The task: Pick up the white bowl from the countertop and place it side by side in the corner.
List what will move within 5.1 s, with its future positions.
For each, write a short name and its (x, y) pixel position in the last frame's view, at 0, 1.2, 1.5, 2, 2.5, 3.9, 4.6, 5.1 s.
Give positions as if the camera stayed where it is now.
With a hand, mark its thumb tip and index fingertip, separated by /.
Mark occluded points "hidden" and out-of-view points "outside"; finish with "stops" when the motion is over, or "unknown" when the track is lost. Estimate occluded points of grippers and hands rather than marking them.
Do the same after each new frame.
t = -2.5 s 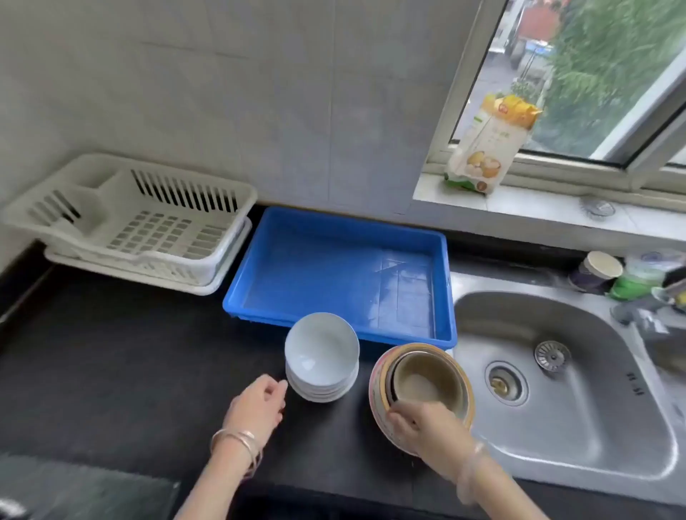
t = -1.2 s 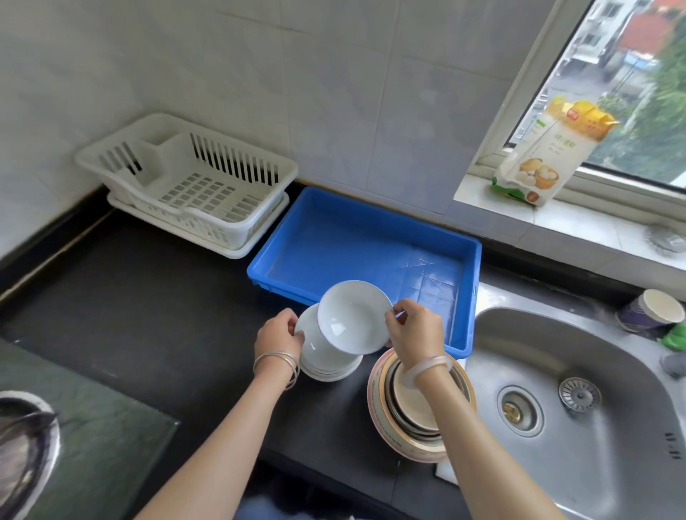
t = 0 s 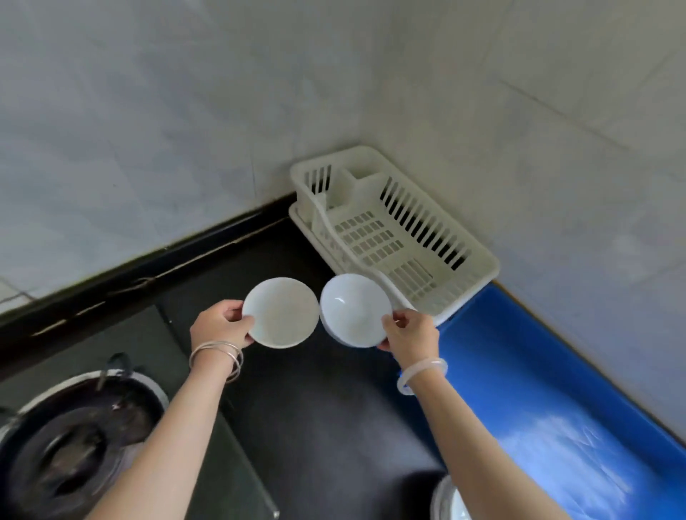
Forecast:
white bowl: (355, 310) (279, 251) (273, 241) (268, 232) stops
white bowl: (281, 312) (222, 268) (219, 263) (217, 257) stops
white bowl: hidden hidden hidden hidden hidden outside outside (479, 436)
white bowl: hidden hidden hidden hidden hidden hidden outside (455, 510)
left hand: (248, 319)/(248, 304) (205, 285)/(197, 277) (206, 281)/(196, 275) (205, 276)/(195, 271) (212, 284)/(199, 278) (450, 495)/(454, 483) (458, 487)/(464, 484) (349, 406)/(356, 395)
right hand: (389, 315)/(384, 319) (300, 265)/(302, 258) (293, 256)/(295, 249) (284, 248)/(288, 244) (292, 248)/(293, 246) outside outside (514, 436)/(505, 429)

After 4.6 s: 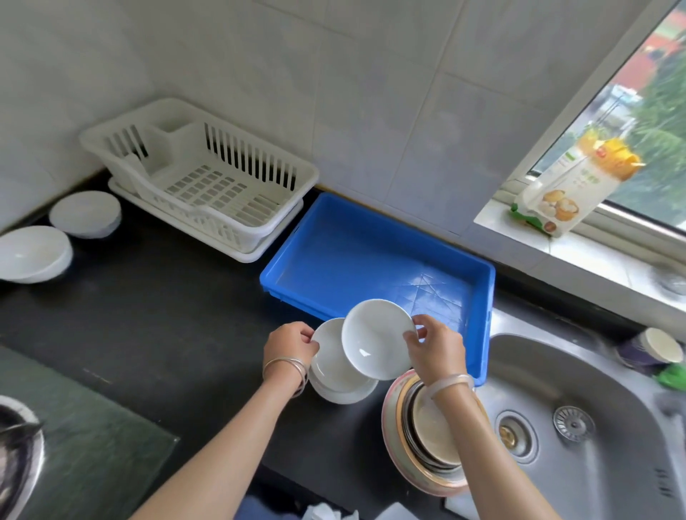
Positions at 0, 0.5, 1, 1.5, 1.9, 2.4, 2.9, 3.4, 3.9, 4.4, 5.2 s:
white bowl: (378, 339) (297, 290) (177, 263) (146, 254) (143, 251) (132, 242) stops
white bowl: (337, 356) (236, 314) (102, 303) (71, 295) (72, 289) stops
white bowl: hidden (344, 370) (344, 370) (344, 370) (344, 370) (344, 370) (344, 370) (344, 370) (296, 342) (347, 364) (343, 327)
left hand: (312, 341)/(318, 337) (199, 320)/(202, 309) (74, 329)/(72, 318) (51, 323)/(46, 317) (55, 314)/(50, 313) (56, 314)/(53, 313) (58, 314)/(54, 314) (200, 331)/(208, 325) (255, 347)/(256, 338) (309, 363)/(302, 350) (266, 348)/(263, 331)
right hand: (410, 327)/(409, 320) (328, 282)/(323, 280) (209, 257)/(207, 252) (179, 256)/(176, 248) (173, 254)/(173, 246) (162, 247)/(165, 243) (155, 243)/(166, 246) (271, 277)/(263, 281) (321, 336)/(324, 332) (381, 351)/(383, 350) (374, 328)/(373, 320)

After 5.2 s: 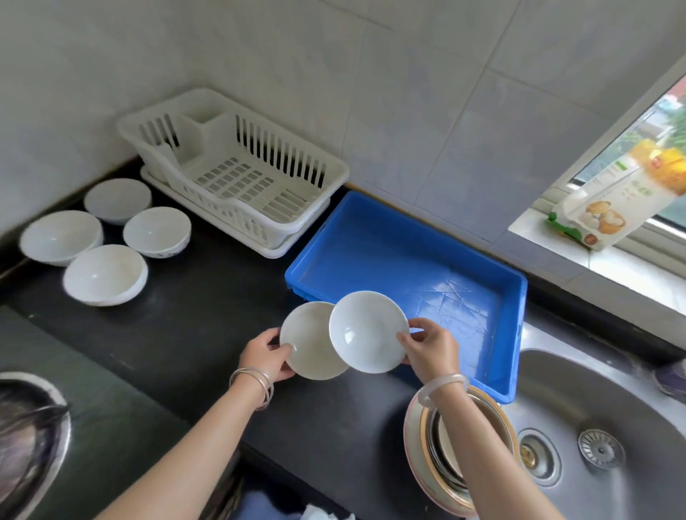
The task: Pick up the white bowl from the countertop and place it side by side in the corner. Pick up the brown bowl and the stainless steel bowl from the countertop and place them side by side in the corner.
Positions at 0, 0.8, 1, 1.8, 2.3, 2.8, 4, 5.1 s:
white bowl: (369, 331) (217, 268) (214, 267) (207, 262) stops
larger white bowl: (315, 341) (161, 321) (159, 318) (159, 316) (154, 313) stops
brown bowl: (463, 442) (463, 442) (463, 442) (463, 442) (463, 442) (463, 442) (524, 449) (327, 333)
brown bowl: hidden hidden hidden hidden hidden hidden (462, 450) (276, 359)
left hand: (289, 347)/(287, 330) (127, 347)/(121, 332) (128, 345)/(120, 332) (130, 344)/(125, 339) (165, 357)/(152, 352) (377, 393)/(383, 389) (448, 413)/(449, 413) (244, 367)/(241, 371)
right hand: (401, 335)/(401, 327) (254, 268)/(254, 262) (251, 268)/(252, 261) (238, 269)/(241, 264) (248, 276)/(246, 274) (447, 379)/(440, 376) (545, 449)/(552, 455) (357, 329)/(353, 325)

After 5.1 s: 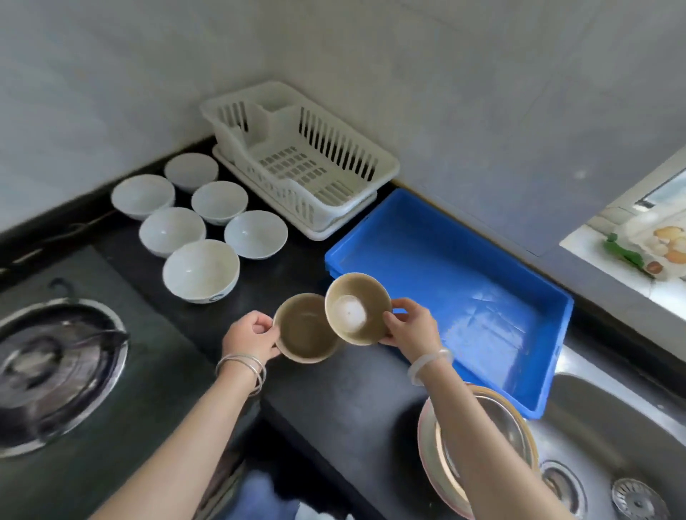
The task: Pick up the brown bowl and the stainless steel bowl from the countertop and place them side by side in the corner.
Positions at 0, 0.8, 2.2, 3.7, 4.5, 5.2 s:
brown bowl: (358, 309) (291, 276) stops
brown bowl: (307, 328) (251, 316) stops
stainless steel bowl: (485, 442) (485, 442) (485, 442) (534, 463) (554, 468) (559, 448)
stainless steel bowl: hidden hidden hidden (469, 440) (480, 439) (471, 410)
left hand: (278, 329)/(275, 331) (220, 326)/(218, 322) (392, 374)/(395, 368) (456, 406)/(457, 392) (458, 398)/(462, 391) (452, 371)/(452, 385)
right hand: (387, 314)/(383, 308) (316, 281)/(318, 274) (490, 397)/(482, 394) (565, 486)/(575, 497) (591, 497)/(598, 506) (592, 471)/(598, 478)

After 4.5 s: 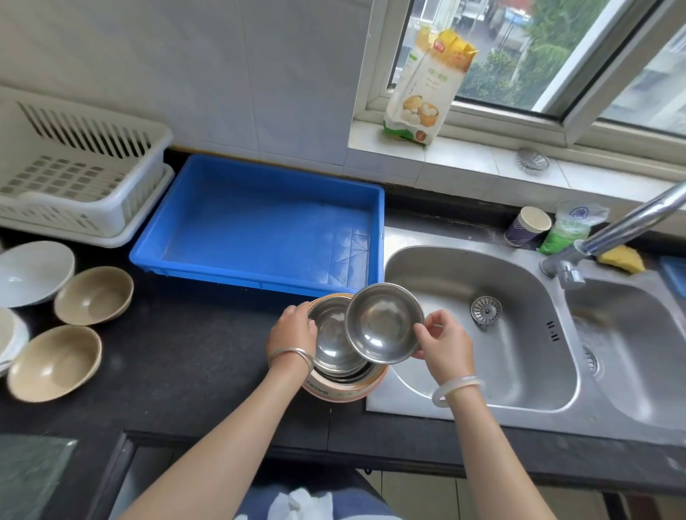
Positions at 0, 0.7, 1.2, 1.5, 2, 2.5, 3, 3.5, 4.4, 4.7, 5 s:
stainless steel bowl: (384, 323) (372, 306) (246, 307) (182, 309) (163, 313) (157, 311) stops
stainless steel bowl: (337, 337) (310, 318) (185, 359) (138, 382) (130, 385) (136, 383) (125, 386) stops
stainless steel bowl: hidden (336, 340) (336, 340) (336, 340) (336, 340) (336, 340) (336, 340) (336, 340) (340, 342) (343, 341) (361, 332)
left hand: (306, 315)/(312, 308) (281, 296)/(288, 307) (133, 367)/(141, 378) (88, 397)/(97, 409) (85, 403)/(77, 417) (80, 399)/(90, 396) (62, 410)/(75, 409) (212, 325)/(214, 319) (314, 328)/(307, 320) (311, 321)/(305, 320) (312, 329)/(305, 321)
right hand: (420, 327)/(423, 330) (406, 308)/(409, 310) (283, 300)/(286, 298) (222, 301)/(221, 298) (199, 306)/(199, 301) (190, 306)/(193, 304) (198, 302)/(198, 304) (346, 313)/(347, 312) (369, 339)/(377, 343) (374, 336)/(376, 345) (396, 333)/(397, 340)

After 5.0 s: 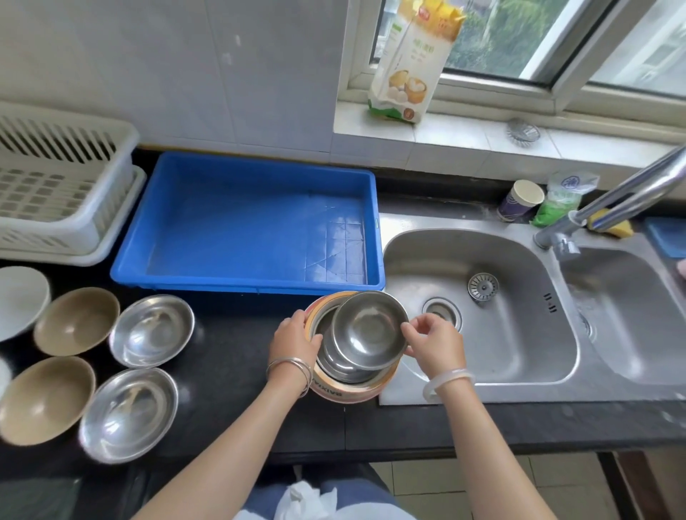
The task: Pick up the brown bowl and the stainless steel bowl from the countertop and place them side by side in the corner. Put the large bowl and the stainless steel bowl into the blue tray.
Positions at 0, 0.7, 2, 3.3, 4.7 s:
stainless steel bowl: (370, 330) (395, 321) (237, 325) (230, 321) (229, 321)
stainless steel bowl: (338, 354) (348, 343) (224, 411) (219, 404) (217, 396)
large orange-rimmed bowl: (349, 347) (349, 347) (349, 347) (349, 347) (330, 343)
left hand: (318, 332)/(310, 324) (315, 323)/(316, 318) (192, 382)/(199, 378) (185, 376)/(202, 363) (286, 323)/(290, 325)
right hand: (405, 327)/(407, 336) (429, 324)/(432, 334) (274, 308)/(267, 304) (262, 315)/(260, 314) (369, 349)/(369, 353)

